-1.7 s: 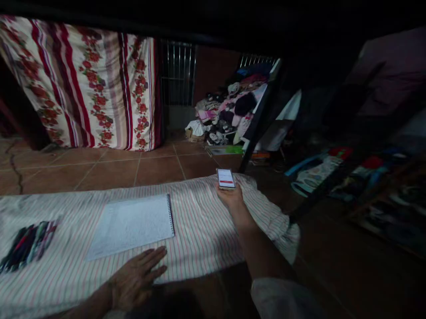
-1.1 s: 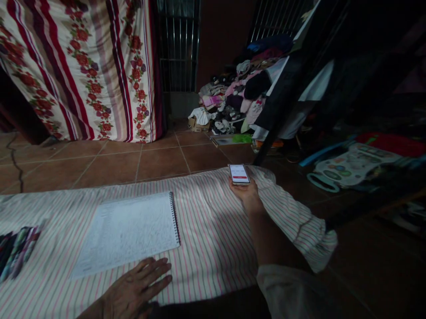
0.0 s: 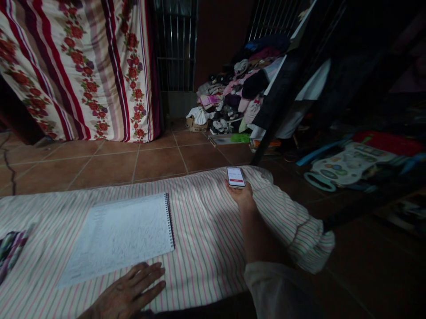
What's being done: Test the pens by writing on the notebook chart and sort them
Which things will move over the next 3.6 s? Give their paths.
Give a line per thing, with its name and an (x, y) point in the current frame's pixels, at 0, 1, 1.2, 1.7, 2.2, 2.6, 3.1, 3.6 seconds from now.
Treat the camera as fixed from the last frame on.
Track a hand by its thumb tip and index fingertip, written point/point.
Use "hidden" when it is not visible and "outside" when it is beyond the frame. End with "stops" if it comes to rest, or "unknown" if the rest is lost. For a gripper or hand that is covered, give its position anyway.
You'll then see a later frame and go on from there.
smartphone: (235, 177) (236, 178) (238, 178) (236, 176) (237, 177) (239, 178) (232, 181) (191, 204)
left hand: (144, 307)/(167, 284) (145, 308)/(168, 286) (143, 308)/(168, 286) (141, 313)/(167, 283) (141, 309)/(167, 285) (143, 311)/(167, 286) (144, 313)/(167, 286) (154, 271)/(163, 260)
right hand: (247, 184)/(238, 177) (251, 185)/(238, 177) (251, 186)/(238, 177) (249, 183)/(238, 176) (248, 182)/(239, 177) (248, 183)/(240, 178) (242, 188)/(233, 182) (204, 211)/(192, 206)

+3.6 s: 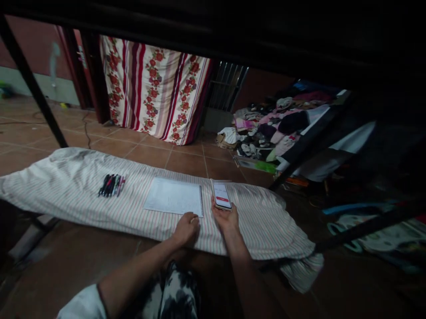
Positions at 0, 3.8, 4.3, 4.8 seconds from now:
smartphone: (222, 195) hidden (97, 172) (97, 172)
bunch of assorted pens: (112, 186) (129, 183) (129, 182) (128, 179)
left hand: (196, 219)/(199, 218) (132, 193)/(127, 180) (132, 192)/(126, 180) (127, 187)/(126, 179)

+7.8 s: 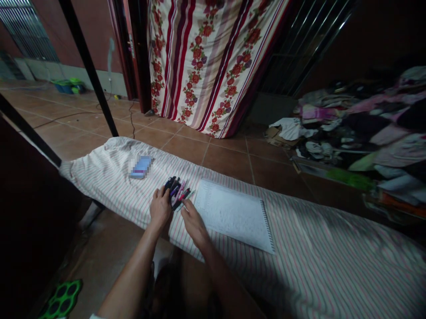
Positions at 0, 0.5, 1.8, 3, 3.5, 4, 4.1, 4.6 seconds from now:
black pen: hidden hidden hidden (165, 184) (166, 182) (218, 198) (222, 201) (242, 208)
right hand: (182, 207)/(181, 199) (176, 198)/(179, 190) (177, 204)/(178, 192) (188, 226)/(182, 219) unknown

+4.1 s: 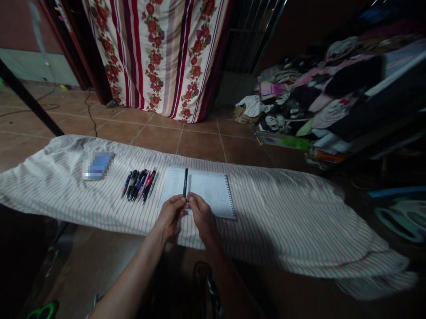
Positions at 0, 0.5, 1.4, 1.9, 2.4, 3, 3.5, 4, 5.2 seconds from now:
black pen: (185, 183) (204, 185) (189, 195) stops
left hand: (188, 200)/(186, 198) (206, 206)/(204, 204) (194, 196)/(193, 193) (197, 197)/(195, 196) (195, 198)/(194, 197) (197, 197)/(195, 196) stops
right hand: (190, 197)/(187, 194) (206, 198)/(202, 196) (207, 196)/(204, 196) (208, 196)/(206, 196) (208, 197)/(205, 195) (209, 195)/(207, 198) (209, 194)/(206, 195) stops

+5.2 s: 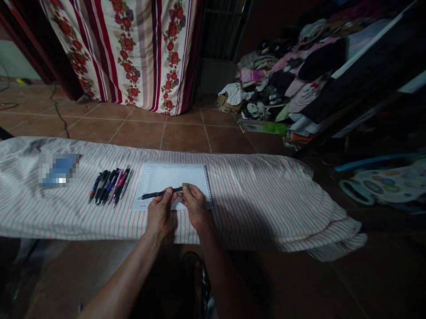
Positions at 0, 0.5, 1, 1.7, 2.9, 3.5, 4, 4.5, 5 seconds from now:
black pen: (162, 193) (162, 193) (163, 192) (170, 190) (172, 188) (170, 189) (168, 188) stops
left hand: (171, 190)/(170, 190) (170, 192)/(168, 192) (170, 190)/(167, 189) (174, 193)/(174, 193) (176, 189)/(179, 184) (174, 191)/(178, 186) (172, 189)/(175, 186) (170, 189)/(173, 185) (168, 189)/(171, 185)
right hand: (184, 186)/(183, 187) (184, 188)/(183, 187) (184, 187)/(184, 184) (188, 186)/(190, 184) (187, 184)/(188, 182) (189, 184)/(188, 184) (190, 184)/(188, 184) (191, 182)/(191, 182) (195, 180)/(195, 181)

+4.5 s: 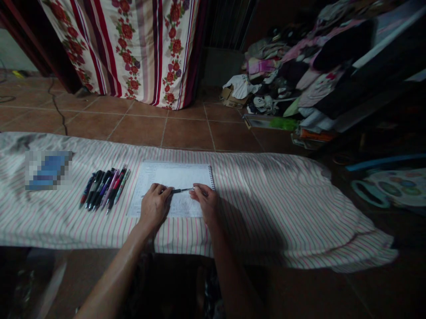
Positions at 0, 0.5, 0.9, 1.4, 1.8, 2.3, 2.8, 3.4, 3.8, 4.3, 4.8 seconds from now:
left hand: (170, 194)/(174, 189) (168, 194)/(171, 189) (167, 194)/(170, 189) (169, 194)/(171, 189) (171, 195)/(173, 190) (172, 195)/(174, 190) (177, 195)/(180, 188) (185, 193)/(187, 190) (184, 193)/(186, 190) (174, 193)/(177, 189) (171, 193)/(174, 191)
right hand: (194, 186)/(194, 186) (199, 185)/(199, 184) (198, 186)/(196, 185) (200, 187)/(201, 187) (201, 187)/(202, 187) (204, 185)/(203, 186) (202, 184)/(200, 185) (190, 189)/(189, 189) (191, 188)/(190, 188) (204, 185)/(204, 186) (203, 187)/(204, 185)

